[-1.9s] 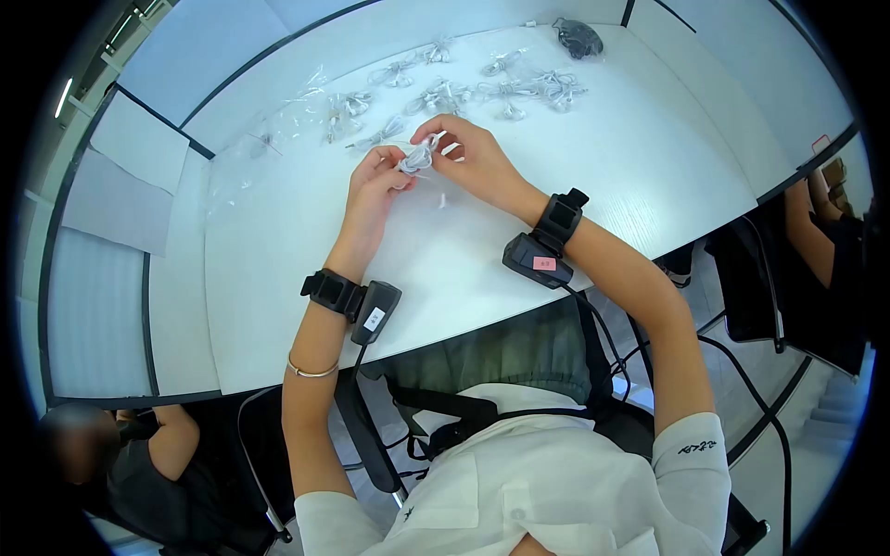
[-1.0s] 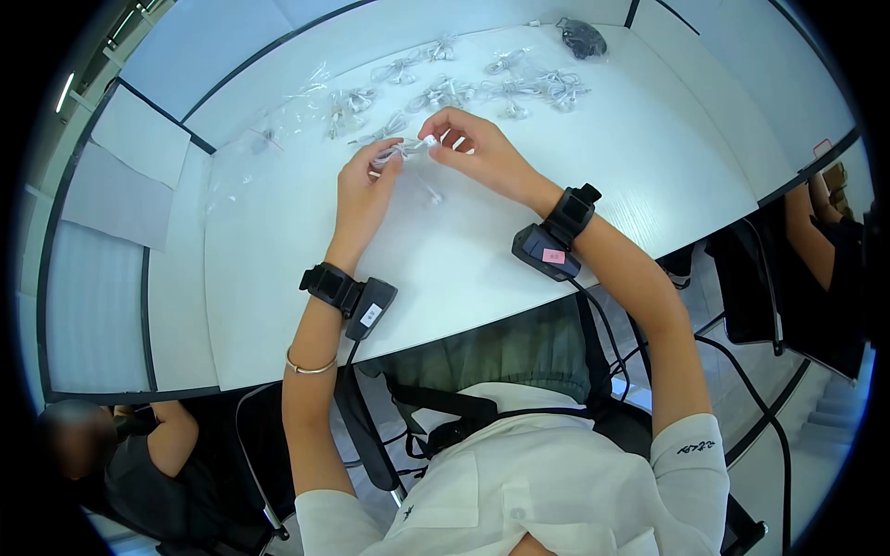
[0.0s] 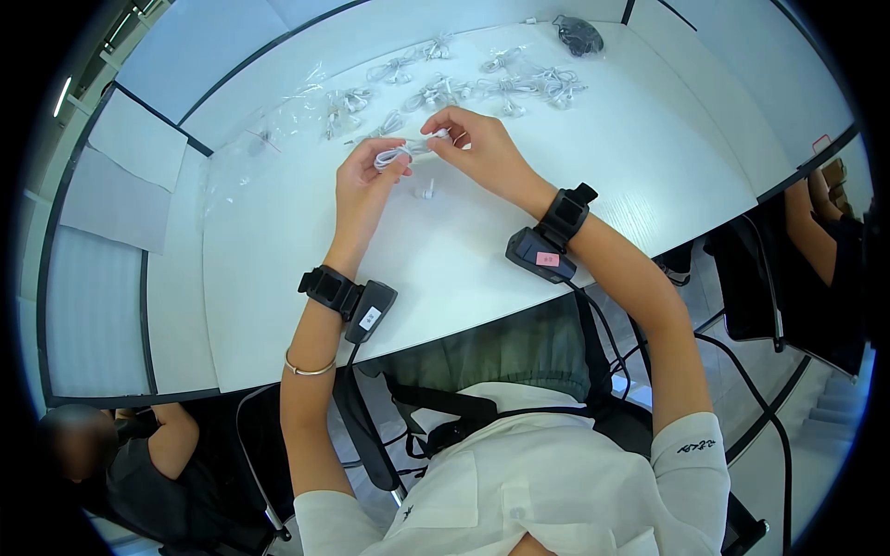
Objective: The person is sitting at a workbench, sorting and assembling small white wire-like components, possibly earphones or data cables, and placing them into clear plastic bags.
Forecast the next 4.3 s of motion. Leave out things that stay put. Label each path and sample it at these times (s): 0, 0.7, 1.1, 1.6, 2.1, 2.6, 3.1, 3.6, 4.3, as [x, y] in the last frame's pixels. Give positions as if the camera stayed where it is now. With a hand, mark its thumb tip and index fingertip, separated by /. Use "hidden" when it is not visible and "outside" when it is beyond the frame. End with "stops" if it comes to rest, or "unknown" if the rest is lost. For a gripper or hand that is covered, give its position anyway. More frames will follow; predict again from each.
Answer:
white wired earphones: [405, 150] [415, 159] [415, 163] [417, 168] [414, 179] [415, 180] [412, 175] [415, 176] [395, 159]
left hand: [405, 156]/[404, 142] [409, 159]/[411, 150] [407, 163]/[407, 157] [415, 163]/[414, 159] [411, 161]/[406, 162] [413, 162]/[416, 167] [401, 156]/[405, 162] [403, 154]/[415, 156] [387, 148]/[384, 151]
right hand: [432, 145]/[430, 134] [429, 154]/[425, 141] [431, 156]/[426, 142] [427, 161]/[428, 149] [425, 172]/[420, 150] [426, 174]/[427, 155] [429, 162]/[427, 147] [426, 163]/[417, 146] [423, 170]/[426, 155]

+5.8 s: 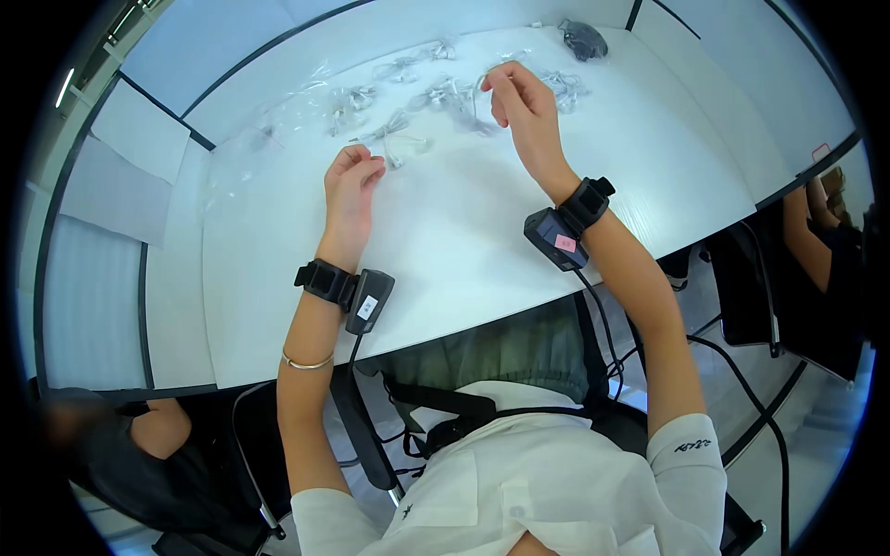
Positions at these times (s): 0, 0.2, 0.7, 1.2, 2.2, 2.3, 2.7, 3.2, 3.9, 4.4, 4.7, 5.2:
white wired earphones: [442, 114] [449, 113] [437, 153] [460, 184] [462, 145] [462, 149] [464, 166] [413, 125] [483, 124] [400, 133] [387, 160] [390, 162]
left hand: [375, 161]/[370, 151] [381, 155]/[385, 142] [454, 189]/[445, 145] [382, 143]/[385, 159] [250, 152]/[266, 157] [246, 164]/[260, 178] [272, 179]/[280, 185] [408, 133]/[427, 141] [366, 136]/[372, 137] [376, 133]/[384, 132] [383, 132]/[399, 132] [368, 133]/[398, 134]
right hand: [492, 80]/[483, 93] [491, 74]/[480, 88] [430, 66]/[415, 91] outside [710, 81]/[702, 80] [706, 81]/[696, 81] [659, 73]/[656, 83] [424, 134]/[427, 126] [512, 61]/[507, 75] [436, 128]/[432, 104] [413, 168]/[423, 170] [415, 174]/[425, 173]

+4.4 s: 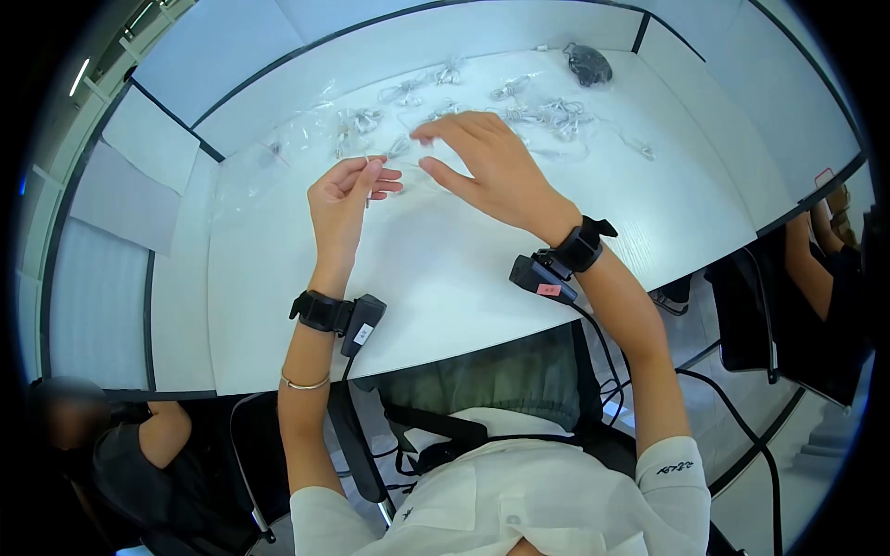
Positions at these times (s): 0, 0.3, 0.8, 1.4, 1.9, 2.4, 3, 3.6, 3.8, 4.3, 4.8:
white wired earphones: [399, 164] [385, 190] [389, 191] [399, 180] [389, 195] [383, 199] [402, 212] [414, 203] [417, 202] [425, 195] [425, 198]
left hand: [376, 162]/[385, 160] [382, 163]/[399, 161] [367, 162]/[398, 162] [391, 170]/[413, 164] [377, 175]/[391, 175] [370, 175]/[385, 178] [400, 190]/[414, 199] [413, 201]/[421, 218] [411, 199]/[422, 219] [428, 198]/[428, 224] [434, 210]/[431, 231]
right hand: [433, 161]/[429, 137] [410, 200]/[419, 201] [412, 204]/[423, 203] [417, 199]/[425, 204] [425, 207]/[429, 204] [417, 213]/[420, 207] [423, 215]/[427, 208] [426, 204]/[427, 183] [428, 193]/[433, 188] [432, 185]/[440, 189] [428, 184]/[439, 195]

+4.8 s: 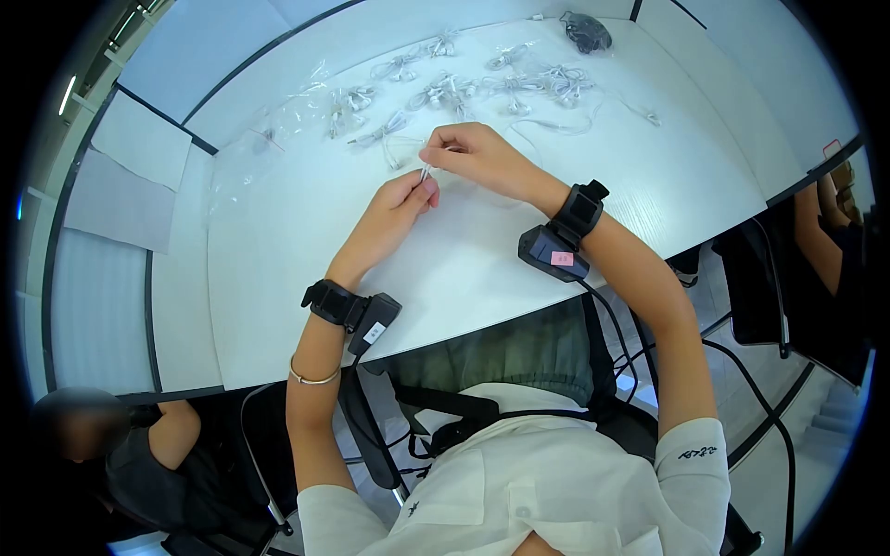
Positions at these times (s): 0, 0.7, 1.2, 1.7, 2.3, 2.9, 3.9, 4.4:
white wired earphones: [424, 171] [425, 177] [417, 148] [399, 155] [409, 159] [421, 162] [392, 178] [406, 174]
left hand: [434, 183]/[432, 205] [432, 176]/[436, 205] [404, 162]/[406, 185] [376, 146]/[392, 164] [402, 156]/[422, 174] [420, 161]/[419, 198] [363, 145]/[375, 169] [404, 161]/[419, 183]
right hand: [426, 156]/[438, 167] [423, 154]/[438, 162] [433, 140]/[436, 136] [415, 170]/[416, 171] [419, 159]/[425, 158] [421, 152]/[420, 163] [418, 178]/[425, 178] [422, 179]/[421, 171]

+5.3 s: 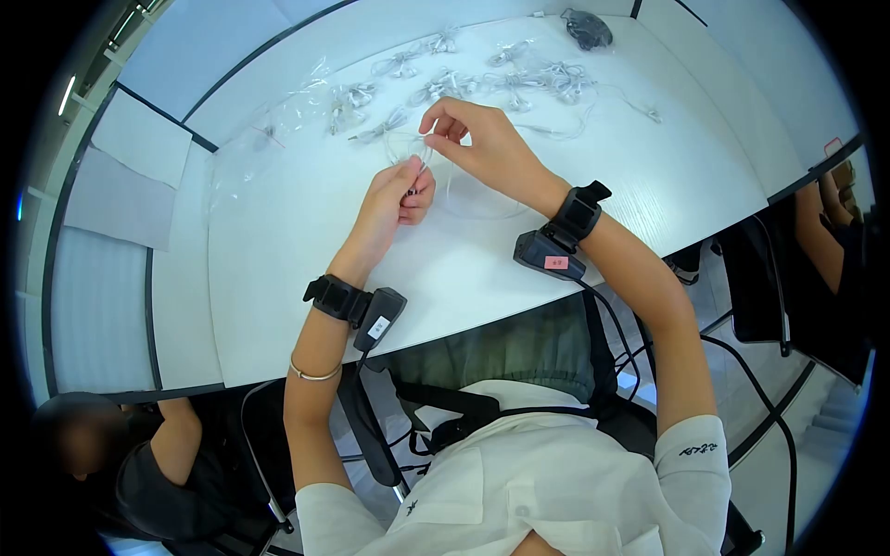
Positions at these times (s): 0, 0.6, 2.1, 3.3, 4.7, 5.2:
white wired earphones: [420, 153] [400, 142] [419, 152] [397, 179] [427, 152] [414, 144]
left hand: [415, 154]/[411, 190] [388, 144]/[400, 173] [413, 152]/[414, 183] [378, 144]/[390, 170] [425, 160]/[420, 195] [400, 149]/[397, 181]
right hand: [434, 139]/[430, 131] [423, 152]/[426, 147] [425, 149]/[433, 143] [426, 177]/[428, 169] [436, 144]/[442, 136] [452, 138]/[450, 126]

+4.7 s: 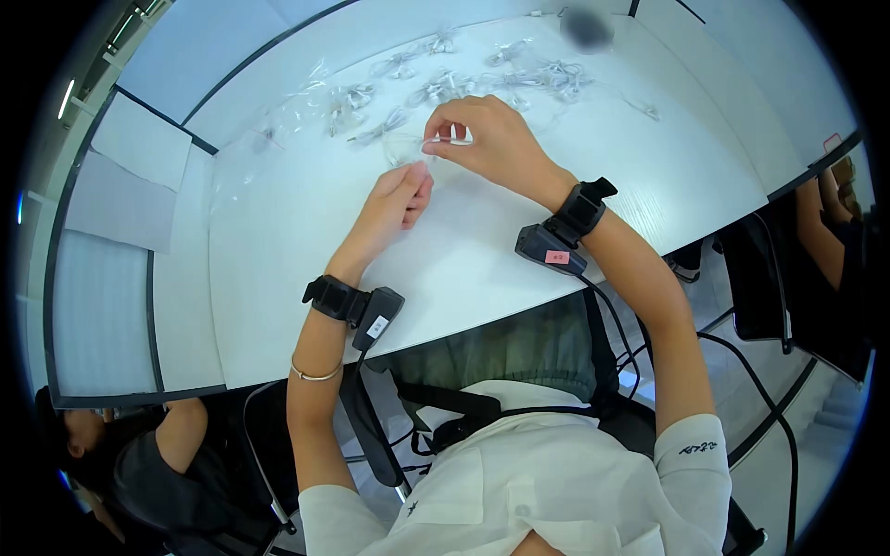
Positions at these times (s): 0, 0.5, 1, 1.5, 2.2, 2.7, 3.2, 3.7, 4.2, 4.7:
white wired earphones: [426, 153] [412, 145] [413, 145] [400, 149] [402, 151] [414, 151] [420, 156] [420, 157] [422, 160] [434, 167]
left hand: [423, 161]/[419, 195] [398, 150]/[396, 182] [412, 151]/[409, 185] [393, 143]/[404, 174] [399, 145]/[414, 170] [407, 148]/[421, 176] [413, 153]/[412, 182] [416, 153]/[414, 188] [427, 159]/[426, 193] [432, 167]/[435, 192]
right hand: [434, 145]/[440, 136] [450, 138]/[448, 126] [448, 135]/[450, 131] [420, 151]/[418, 152] [414, 155]/[418, 153] [425, 136]/[430, 132] [427, 139]/[429, 127] [420, 139]/[427, 158] [426, 136]/[452, 163] [429, 141]/[463, 163]

